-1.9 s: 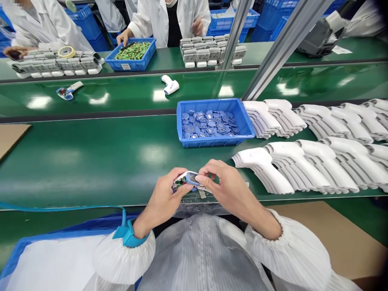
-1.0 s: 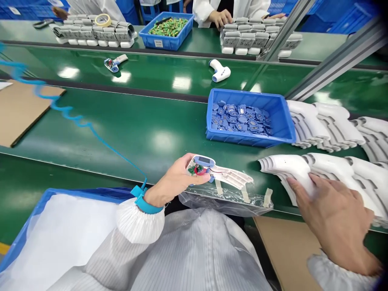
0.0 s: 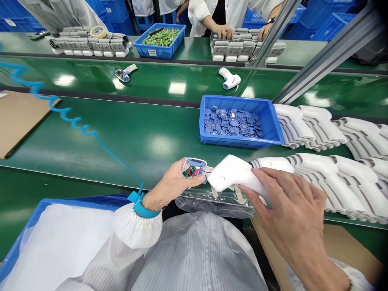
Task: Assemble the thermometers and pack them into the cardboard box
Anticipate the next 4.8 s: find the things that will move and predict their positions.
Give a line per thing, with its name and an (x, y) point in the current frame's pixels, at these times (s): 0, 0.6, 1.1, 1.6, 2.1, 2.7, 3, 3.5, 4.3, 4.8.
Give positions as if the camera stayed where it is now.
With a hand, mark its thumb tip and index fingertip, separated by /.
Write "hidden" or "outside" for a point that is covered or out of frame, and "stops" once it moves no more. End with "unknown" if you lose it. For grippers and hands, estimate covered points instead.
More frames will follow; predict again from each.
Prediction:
white and blue thermometer body: (196, 170) (196, 173) (208, 171) (205, 174) (205, 178) (205, 184) (199, 168) (176, 149) (186, 147) (204, 149)
white thermometer shell half: (235, 175) (219, 178) (209, 180) (201, 180) (198, 177) (194, 175) (193, 174) (176, 151) (186, 148) (205, 150)
small blue battery cap: hidden hidden hidden hidden hidden hidden hidden hidden (213, 123) (218, 146)
left hand: (208, 176)/(204, 166) (210, 196)/(209, 167) (211, 184)/(208, 174) (213, 185)/(217, 179) (207, 182)/(208, 174) (210, 188)/(208, 181) (196, 177)/(190, 172) (175, 155)/(171, 150) (193, 152)/(189, 151) (209, 157)/(208, 143)
right hand: (246, 184)/(253, 172) (230, 181)/(234, 172) (212, 184)/(215, 168) (195, 150)/(206, 171) (201, 147)/(206, 169) (206, 148)/(210, 173) (224, 128)/(222, 147) (224, 120)/(222, 119) (215, 119)/(206, 119) (221, 145)/(208, 137)

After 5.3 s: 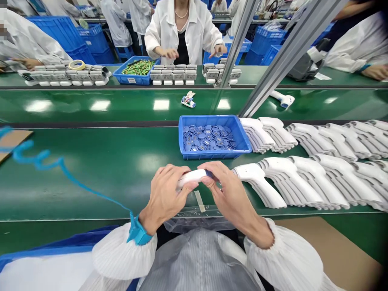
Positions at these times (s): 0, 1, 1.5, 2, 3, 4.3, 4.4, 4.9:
white and blue thermometer body: (193, 176) (182, 188) (139, 100) (204, 107) stops
white thermometer shell half: (193, 179) (182, 190) (139, 100) (204, 107) stops
small blue battery cap: (209, 174) (171, 112) (159, 93) hidden hidden hidden hidden hidden
white and blue thermometer body: (189, 100) (189, 100) (189, 100) (194, 79) (182, 189) (185, 192) (188, 186) (197, 193)
white thermometer shell half: (258, 179) (258, 179) (258, 179) (258, 179) (258, 179) (205, 196) (197, 197) (193, 202)
left hand: (193, 179)/(189, 176) (171, 158)/(170, 175) (125, 97)/(126, 111) (158, 107)/(154, 114) (186, 191)/(175, 184) (191, 189)/(196, 187) (197, 199)/(196, 186) (192, 209)/(190, 182)
right hand: (204, 174)/(198, 172) (180, 195)/(184, 196) (221, 103)/(219, 105) (195, 98)/(201, 99) (221, 186)/(221, 188) (216, 199)/(218, 190) (207, 200)/(208, 189) (197, 207)/(195, 209)

